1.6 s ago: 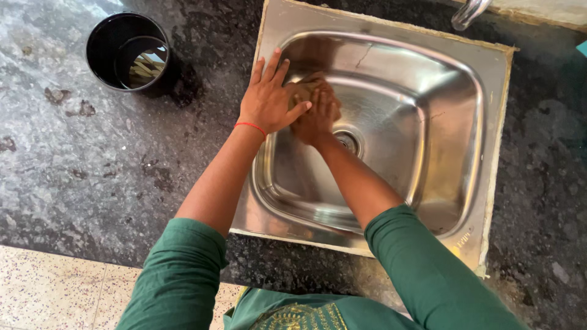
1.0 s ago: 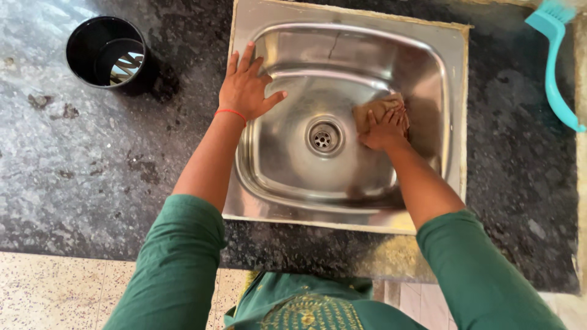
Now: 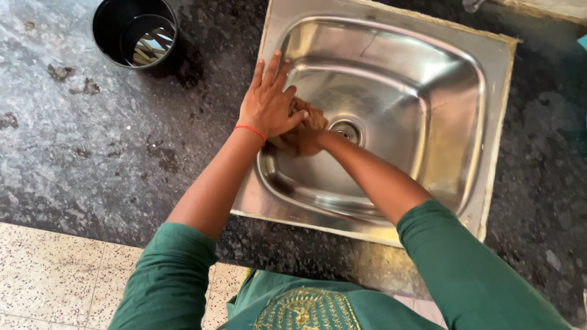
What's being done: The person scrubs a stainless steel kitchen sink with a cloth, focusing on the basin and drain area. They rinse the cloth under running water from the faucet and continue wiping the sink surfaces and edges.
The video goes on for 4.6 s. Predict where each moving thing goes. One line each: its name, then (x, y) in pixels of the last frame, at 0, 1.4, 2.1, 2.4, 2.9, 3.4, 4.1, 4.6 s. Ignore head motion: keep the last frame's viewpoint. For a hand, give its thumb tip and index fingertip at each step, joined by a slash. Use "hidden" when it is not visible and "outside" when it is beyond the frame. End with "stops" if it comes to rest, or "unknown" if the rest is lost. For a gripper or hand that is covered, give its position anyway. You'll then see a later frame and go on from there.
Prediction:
brown cloth: (301, 124) (307, 104) (312, 162) (346, 175) (300, 133) (333, 87) (387, 161) (312, 142)
left hand: (305, 114)/(290, 90) (313, 107)/(297, 80) (307, 104)/(290, 91) (308, 105)/(288, 92) (306, 104)/(286, 92) stops
right hand: (297, 156)/(280, 132) (284, 124)/(280, 99) (326, 189)/(301, 178) (378, 192)/(341, 192) (308, 159)/(283, 140) (313, 117)/(318, 83) (396, 187)/(370, 169) (317, 171)/(299, 152)

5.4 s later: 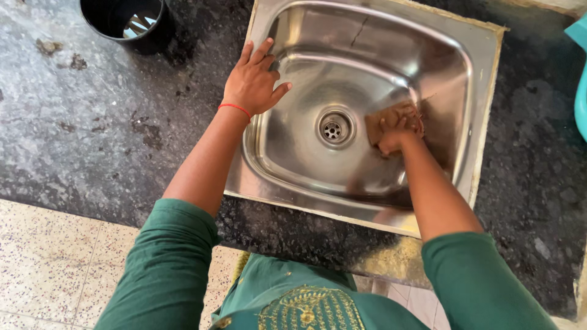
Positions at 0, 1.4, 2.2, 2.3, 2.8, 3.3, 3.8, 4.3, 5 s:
brown cloth: (393, 124) (284, 142) (386, 105) (388, 117) (358, 166) (285, 136) (357, 169) (295, 134) (330, 136)
left hand: (291, 86)/(274, 80) (290, 85)/(270, 77) (287, 88)/(271, 80) (287, 91)/(272, 82) (289, 101)/(273, 88) (291, 100)/(273, 88) (295, 106)/(276, 91) (291, 107)/(271, 90) (293, 109)/(270, 96)
right hand: (386, 153)/(384, 119) (292, 167)/(270, 154) (372, 133)/(375, 103) (379, 148)/(375, 116) (370, 185)/(340, 175) (281, 168)/(264, 146) (371, 193)/(350, 185) (302, 159)/(282, 143) (320, 169)/(320, 135)

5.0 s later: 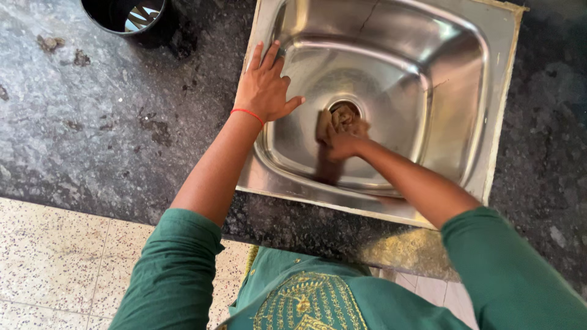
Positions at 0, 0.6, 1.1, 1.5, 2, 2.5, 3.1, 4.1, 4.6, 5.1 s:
brown cloth: (340, 125) (340, 131) (328, 113) (334, 99) (352, 149) (304, 89) (408, 82) (413, 94) (364, 157) (298, 153)
left hand: (303, 100)/(278, 86) (304, 97)/(279, 84) (305, 97)/(279, 85) (305, 94)/(279, 84) (306, 90)/(276, 86) (302, 85)/(287, 69) (301, 87)/(277, 81) (303, 93)/(278, 86) (301, 90)/(279, 80) (303, 88)/(280, 79)
right hand: (330, 159)/(330, 123) (347, 149)/(334, 128) (315, 125)/(326, 104) (326, 120)/(324, 105) (340, 161)/(339, 155) (259, 109)/(267, 72) (373, 93)/(395, 70) (375, 105)/(401, 85) (347, 180)/(348, 170) (292, 162)/(285, 146)

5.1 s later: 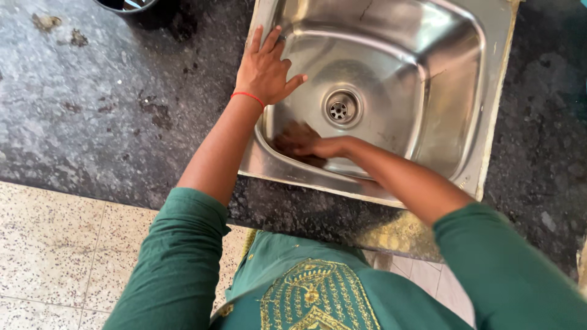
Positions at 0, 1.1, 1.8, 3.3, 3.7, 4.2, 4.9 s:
brown cloth: (299, 143) (348, 157) (264, 126) (282, 171) (248, 146) (316, 167) (323, 169)
left hand: (305, 77)/(282, 69) (272, 73)/(263, 48) (263, 81)/(255, 52) (254, 78)/(258, 53) (255, 90)/(262, 75) (274, 102)/(266, 78) (272, 99)/(264, 78)
right hand: (293, 152)/(286, 137) (338, 138)/(321, 154) (269, 83)/(244, 90) (305, 192)/(294, 187) (254, 165)/(239, 140) (324, 183)/(311, 161) (332, 182)/(321, 162)

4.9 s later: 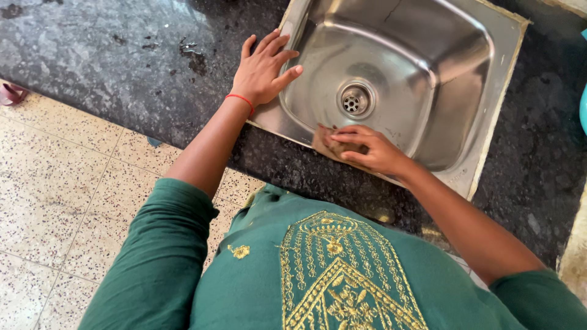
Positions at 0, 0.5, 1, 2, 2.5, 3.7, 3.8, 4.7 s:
brown cloth: (336, 145) (285, 115) (274, 109) (274, 106) (279, 102) (334, 148) (308, 141) (313, 144)
left hand: (300, 70)/(294, 55) (295, 64)/(294, 60) (290, 57)/(294, 61) (287, 53)/(295, 56) (291, 59)/(296, 60) (301, 76)/(296, 69) (300, 80)/(295, 73) (303, 102)/(298, 91)
right hand: (343, 158)/(334, 139) (293, 132)/(286, 114) (273, 120)/(269, 102) (277, 118)/(272, 103) (276, 109)/(274, 93) (338, 156)/(328, 150) (312, 150)/(305, 144) (310, 154)/(307, 148)

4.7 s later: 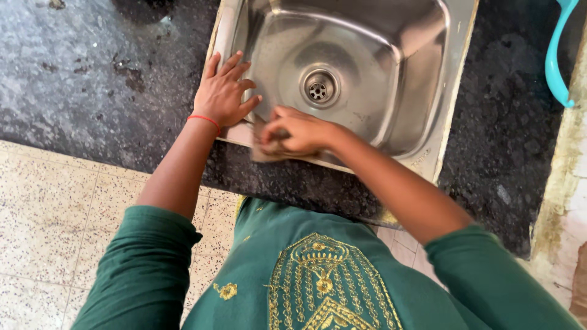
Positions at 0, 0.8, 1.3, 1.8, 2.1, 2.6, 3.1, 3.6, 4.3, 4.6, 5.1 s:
brown cloth: (275, 142) (319, 152) (339, 158) (291, 143) (370, 160) (361, 161) (350, 157) (440, 129) (460, 97) (466, 73) (470, 42)
left hand: (259, 98)/(252, 86) (265, 97)/(259, 86) (267, 99)/(261, 91) (269, 96)/(261, 86) (320, 119)/(314, 105) (354, 121)/(349, 116) (383, 106)/(376, 104) (404, 92)/(400, 92) (419, 67)/(417, 62) (430, 49)/(429, 40) unknown
right hand: (273, 153)/(270, 147) (324, 157)/(308, 154) (346, 164)/(334, 160) (302, 151)/(289, 145) (377, 163)/(361, 161) (371, 170)/(358, 165) (356, 166)/(347, 160) (417, 144)/(413, 134) (420, 122)/(432, 96) (431, 101)/(437, 76) (433, 72)/(439, 46)

